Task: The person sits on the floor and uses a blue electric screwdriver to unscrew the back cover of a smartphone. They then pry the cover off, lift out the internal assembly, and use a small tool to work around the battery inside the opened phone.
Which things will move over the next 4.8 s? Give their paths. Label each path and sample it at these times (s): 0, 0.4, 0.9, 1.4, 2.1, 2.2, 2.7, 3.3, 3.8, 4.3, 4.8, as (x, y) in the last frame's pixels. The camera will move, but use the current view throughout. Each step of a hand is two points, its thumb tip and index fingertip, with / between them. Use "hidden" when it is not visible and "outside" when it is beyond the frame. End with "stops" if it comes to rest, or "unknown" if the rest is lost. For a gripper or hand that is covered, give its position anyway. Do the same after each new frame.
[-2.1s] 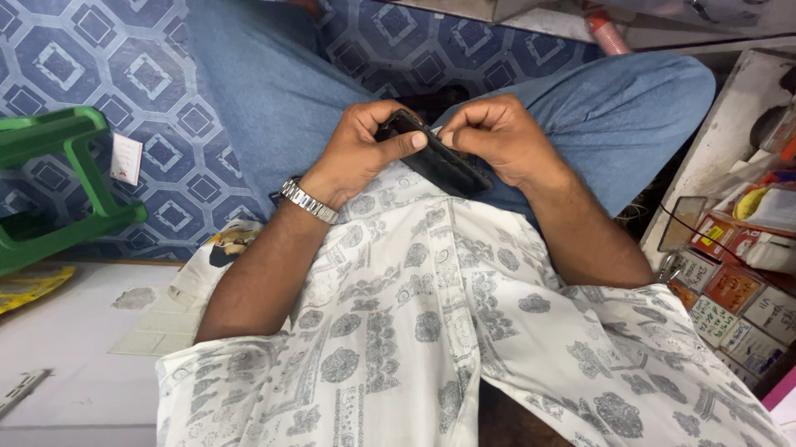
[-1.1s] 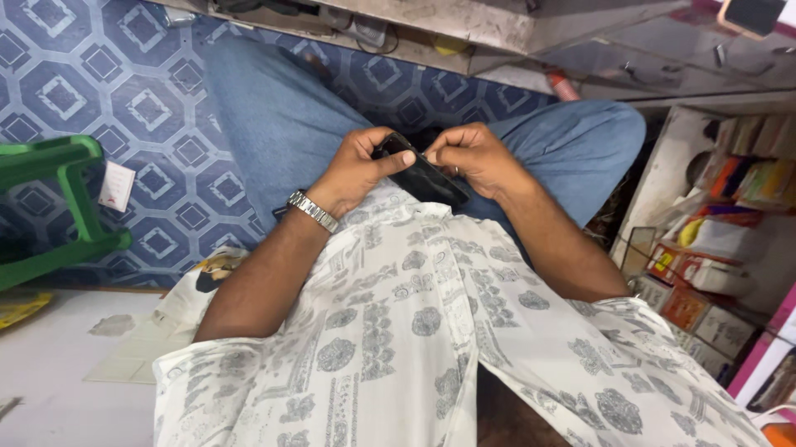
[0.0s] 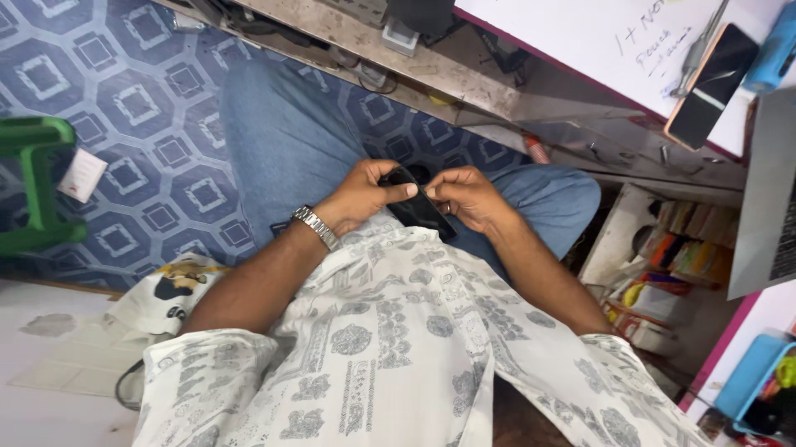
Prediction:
opened smartphone with exposed battery: (417, 206) (429, 202) (427, 202) (425, 202) (428, 201) (428, 202) (431, 189) (460, 165) (440, 181) stops
left hand: (427, 185)/(426, 182) (438, 183)/(437, 182) (438, 183)/(436, 181) (438, 183)/(435, 182) (444, 180)/(440, 179) (444, 180)/(440, 179) (435, 158)/(436, 154) (459, 149)/(468, 130) (448, 156)/(455, 157) (453, 163)/(460, 162) (454, 160)/(458, 162)
right hand: (416, 182)/(411, 182) (428, 182)/(423, 183) (424, 182)/(419, 182) (423, 183)/(419, 183) (425, 180)/(420, 181) (427, 179)/(421, 180) (438, 169)/(410, 187) (457, 157)/(456, 149) (454, 176)/(455, 167) (451, 187)/(453, 174) (448, 171)/(467, 142)

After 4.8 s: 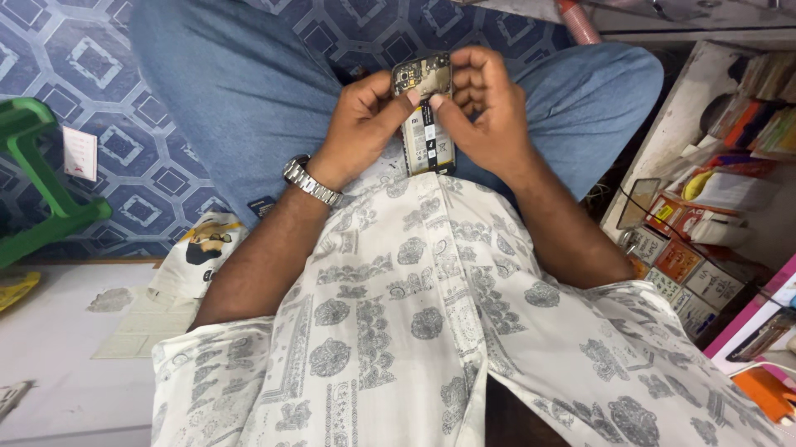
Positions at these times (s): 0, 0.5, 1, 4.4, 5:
opened smartphone with exposed battery: (425, 117) (443, 109) (417, 125) (404, 110) (407, 109)
left hand: (433, 80)/(441, 80) (436, 77)/(446, 77) (411, 85)/(426, 91) (396, 74)/(407, 81) (391, 76)/(405, 75)
right hand: (433, 92)/(454, 43) (453, 110)/(444, 77) (596, 171)/(602, 156) unknown

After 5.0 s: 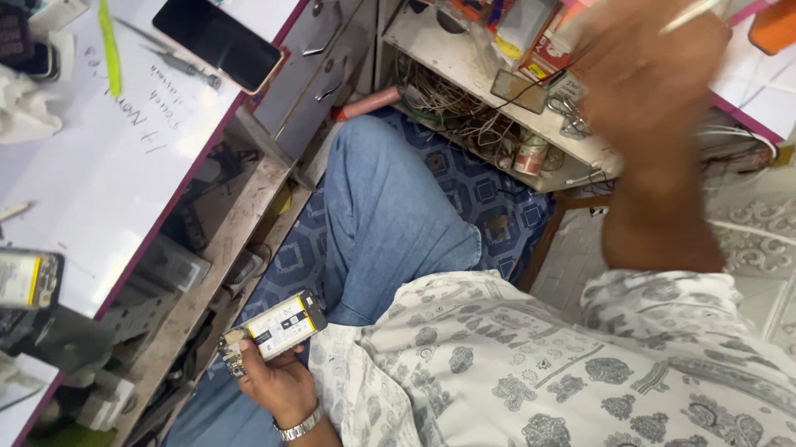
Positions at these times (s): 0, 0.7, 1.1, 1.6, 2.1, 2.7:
opened smartphone with exposed battery: (274, 332) (231, 404) (231, 418) (228, 420) (226, 421) (240, 417)
white charging cable with orange tip: (688, 16) (306, 335) (315, 354) stops
left hand: (240, 342)/(251, 326) outside/(198, 407) outside/(197, 419) outside/(199, 422) outside/(196, 423) outside/(202, 430)
right hand: (524, 64)/(519, 49) (315, 329)/(297, 328) (332, 346)/(311, 348) (337, 341)/(316, 342) (321, 347)/(322, 333) (318, 342)/(315, 333)

